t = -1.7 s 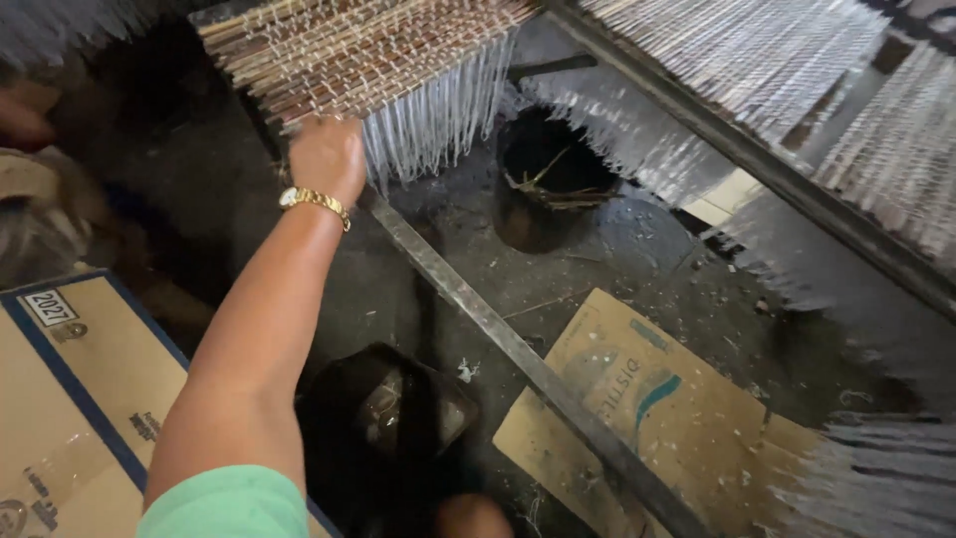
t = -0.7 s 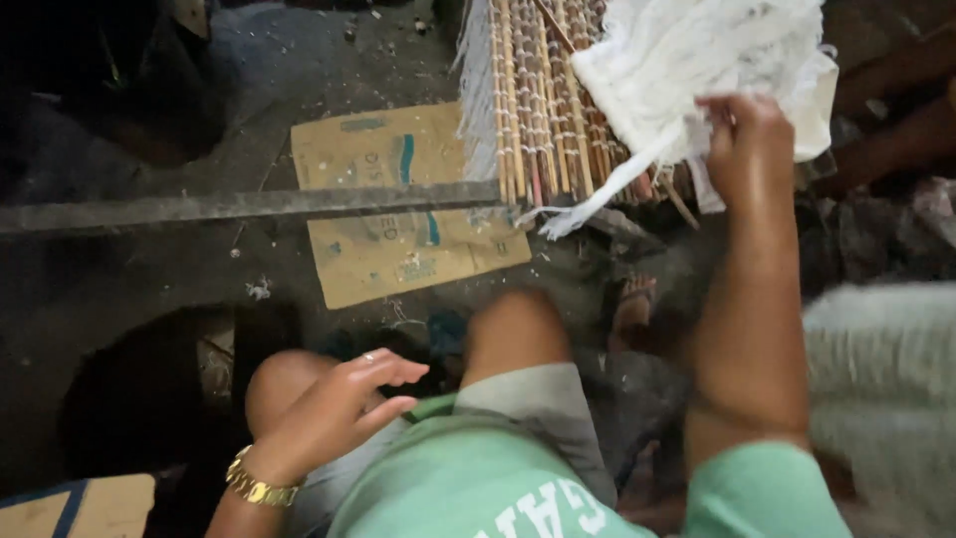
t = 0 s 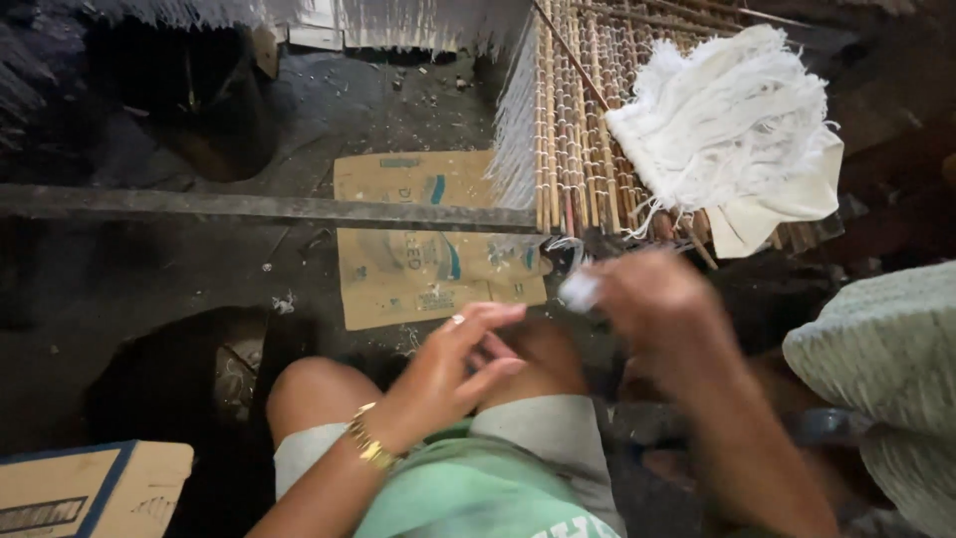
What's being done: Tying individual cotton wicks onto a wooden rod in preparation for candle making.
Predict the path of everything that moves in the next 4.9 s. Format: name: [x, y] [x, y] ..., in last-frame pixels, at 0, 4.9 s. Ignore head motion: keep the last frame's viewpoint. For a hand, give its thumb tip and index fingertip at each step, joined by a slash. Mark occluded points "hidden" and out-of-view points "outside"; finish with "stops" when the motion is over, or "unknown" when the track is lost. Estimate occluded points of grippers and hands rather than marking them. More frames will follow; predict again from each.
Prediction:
left hand: [518, 371]/[523, 318] [480, 318]/[492, 276]

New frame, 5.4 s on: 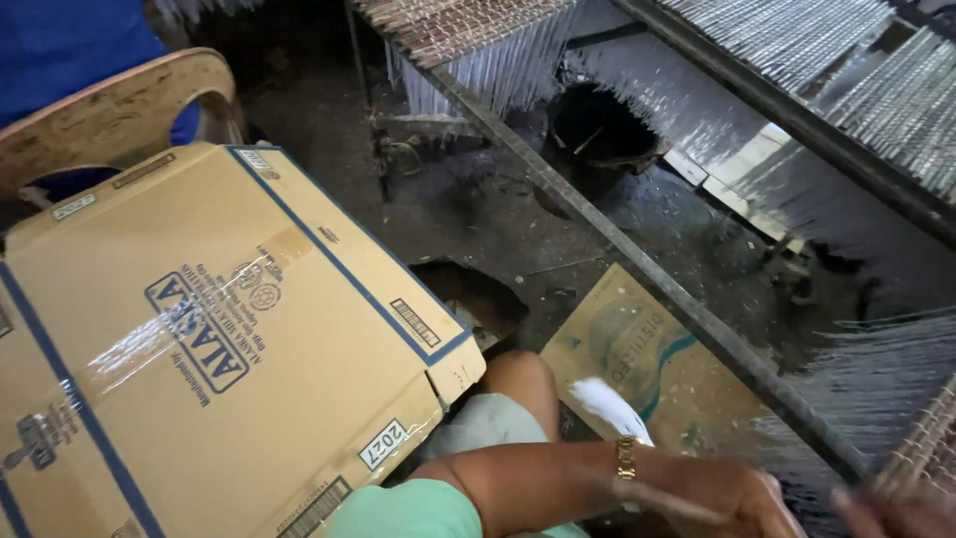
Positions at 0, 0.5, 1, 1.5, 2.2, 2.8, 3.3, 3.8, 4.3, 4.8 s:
long wooden rod: [702, 511] [779, 476] [762, 422] [772, 416] [722, 357] [735, 381] [720, 377] [737, 373] [720, 370] [759, 403]
small bundle of white cotton wicks: hidden [771, 519] [770, 506] [769, 482] [759, 470] [748, 468] [768, 475] [752, 469] [764, 475] [793, 479]
left hand: outside [781, 430]/[804, 469] [796, 505]/[803, 496] [761, 440]/[760, 437] [759, 455]/[772, 456] [715, 376]/[718, 376] [777, 488]/[761, 464] [739, 399]/[745, 414] [750, 458]/[756, 456] [723, 369]/[727, 377]

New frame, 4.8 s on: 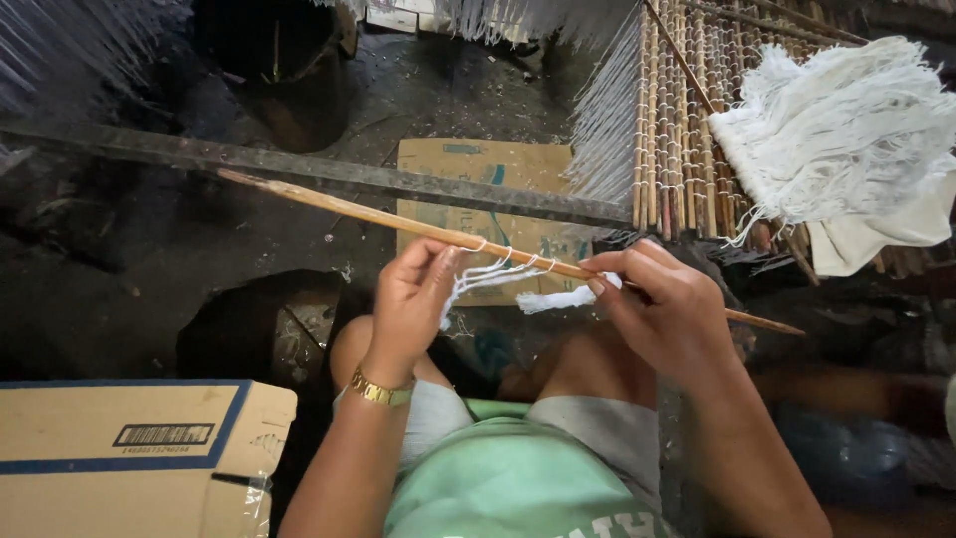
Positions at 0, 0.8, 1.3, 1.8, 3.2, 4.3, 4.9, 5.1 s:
long wooden rod: [511, 254] [572, 237] [531, 237] [591, 239] [441, 219] [417, 229] [422, 216] [430, 226]
small bundle of white cotton wicks: [568, 297] [606, 289] [567, 302] [585, 295] [578, 301] [555, 299] [565, 303] [558, 298]
left hand: [465, 249]/[473, 253] [495, 259]/[496, 218] [461, 219]/[470, 245] [387, 205]/[397, 192] [567, 298]/[573, 292] [523, 285]/[530, 280] [568, 311]/[552, 296] [539, 290]/[549, 287]
right hand: [597, 282]/[590, 276] [641, 261]/[640, 256] [602, 270]/[597, 263] [634, 260]/[640, 256] [598, 291]/[595, 268] [583, 293]/[581, 282] [592, 283]/[589, 283] [584, 290]/[593, 284]

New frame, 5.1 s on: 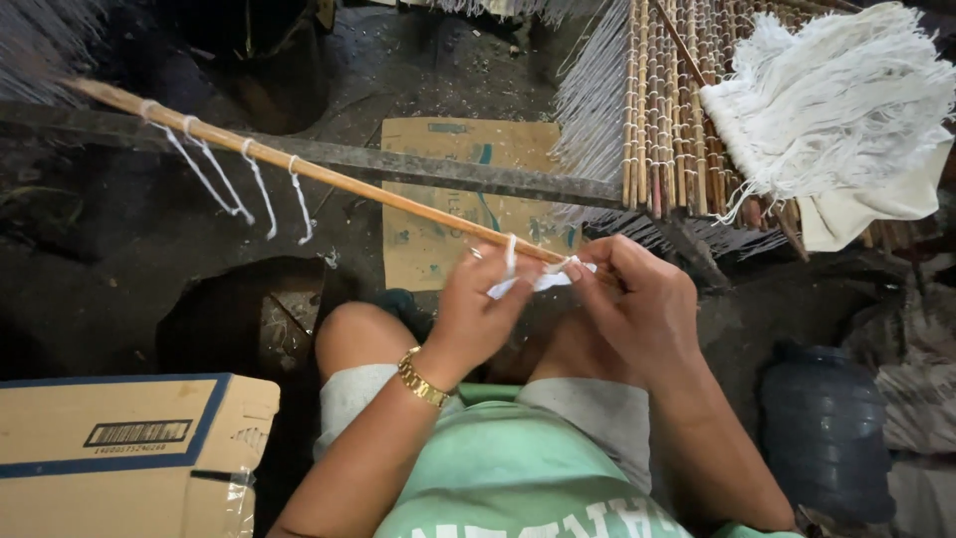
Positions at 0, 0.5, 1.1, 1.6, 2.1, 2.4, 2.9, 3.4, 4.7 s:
long wooden rod: [411, 206] [409, 202] [401, 199] [392, 237] [359, 217] [401, 193] [488, 193] [518, 115] [436, 188]
small bundle of white cotton wicks: [547, 279] [555, 283] [549, 283] [543, 290] [532, 286] [547, 281] [558, 252] [620, 233] [573, 269]
left hand: [528, 272]/[537, 267] [527, 269]/[539, 267] [510, 254]/[512, 252] [484, 255]/[498, 252] [456, 248]/[462, 280] [413, 220]/[430, 246] [365, 202]/[369, 196] [415, 265]/[425, 280] [551, 267]/[560, 259]
right hand: [574, 270]/[583, 264] [571, 270]/[590, 263] [586, 265]/[600, 265] [620, 277]/[562, 254] [603, 274]/[559, 255] [575, 265]/[574, 246] [619, 233]/[623, 225] [670, 179]/[669, 188] [595, 244]/[586, 235]

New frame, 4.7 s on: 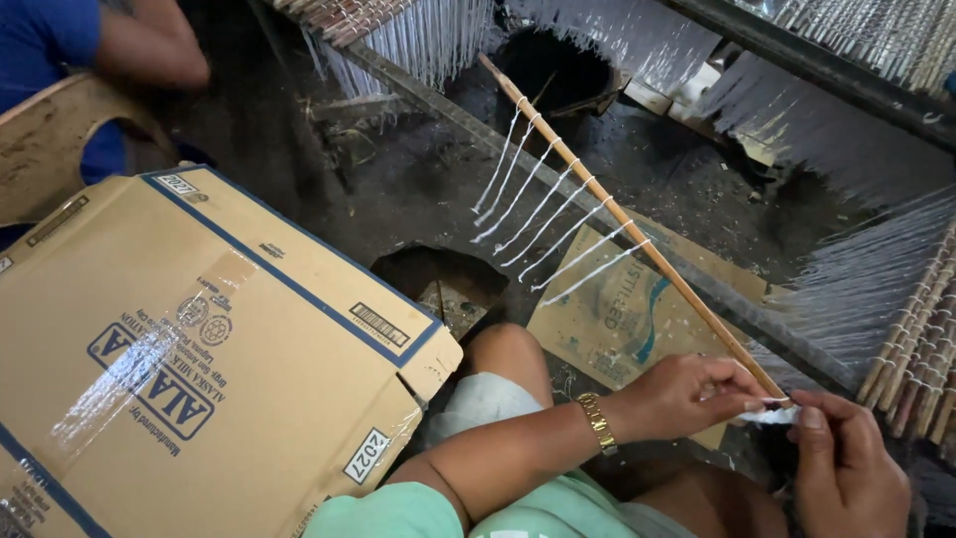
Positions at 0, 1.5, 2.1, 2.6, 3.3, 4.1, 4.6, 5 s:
long wooden rod: [672, 276] [643, 233] [646, 237] [634, 237] [637, 236] [649, 234] [731, 222] [680, 248]
small bundle of white cotton wicks: [772, 415] [759, 398] [755, 392] [755, 392] [738, 381] [749, 383] [797, 401] [795, 405]
left hand: [754, 400]/[760, 399] [749, 402]/[748, 393] [732, 399]/[738, 382] [737, 389]/[729, 382] [686, 312]/[707, 312] [638, 266]/[664, 250] [580, 328]/[590, 351] [753, 331]/[784, 330]
right hand: [813, 407]/[801, 394] [819, 387]/[786, 376] [813, 389]/[784, 378] [790, 389]/[792, 385] [798, 391]/[803, 401] [805, 389]/[815, 386] [915, 393]/[928, 392] [829, 405]/[832, 392]

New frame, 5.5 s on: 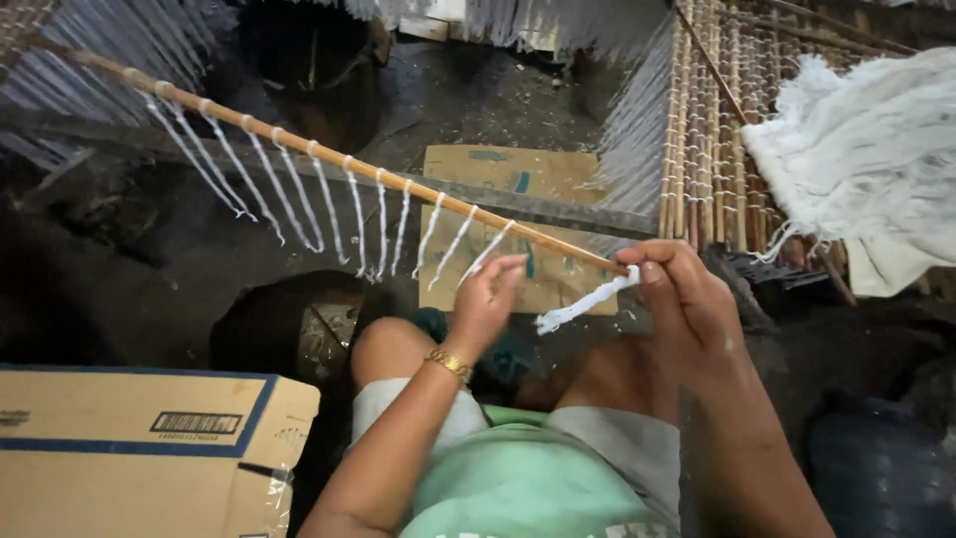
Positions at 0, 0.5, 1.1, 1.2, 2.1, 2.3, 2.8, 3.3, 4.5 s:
long wooden rod: [396, 182] [382, 188] [378, 182] [378, 181] [363, 219] [359, 228] [406, 227] [380, 195] [383, 186]
small bundle of white cotton wicks: [587, 302] [599, 291] [587, 289] [587, 299] [576, 290] [700, 240] [757, 237] stops
left hand: [521, 272]/[525, 260] [583, 290]/[594, 286] [538, 261]/[551, 265] [569, 286]/[568, 253] [497, 248]/[506, 247] [436, 242]/[442, 239] [534, 274]/[547, 292] [599, 310]/[601, 293] [547, 271]/[569, 306]
right hand: [650, 266]/[620, 260] [627, 278]/[616, 264] [630, 277]/[618, 264] [627, 276]/[616, 262] [668, 279]/[657, 267] [908, 192]/[895, 183] [622, 293]/[593, 283] [625, 289]/[624, 272] [640, 288]/[616, 271]

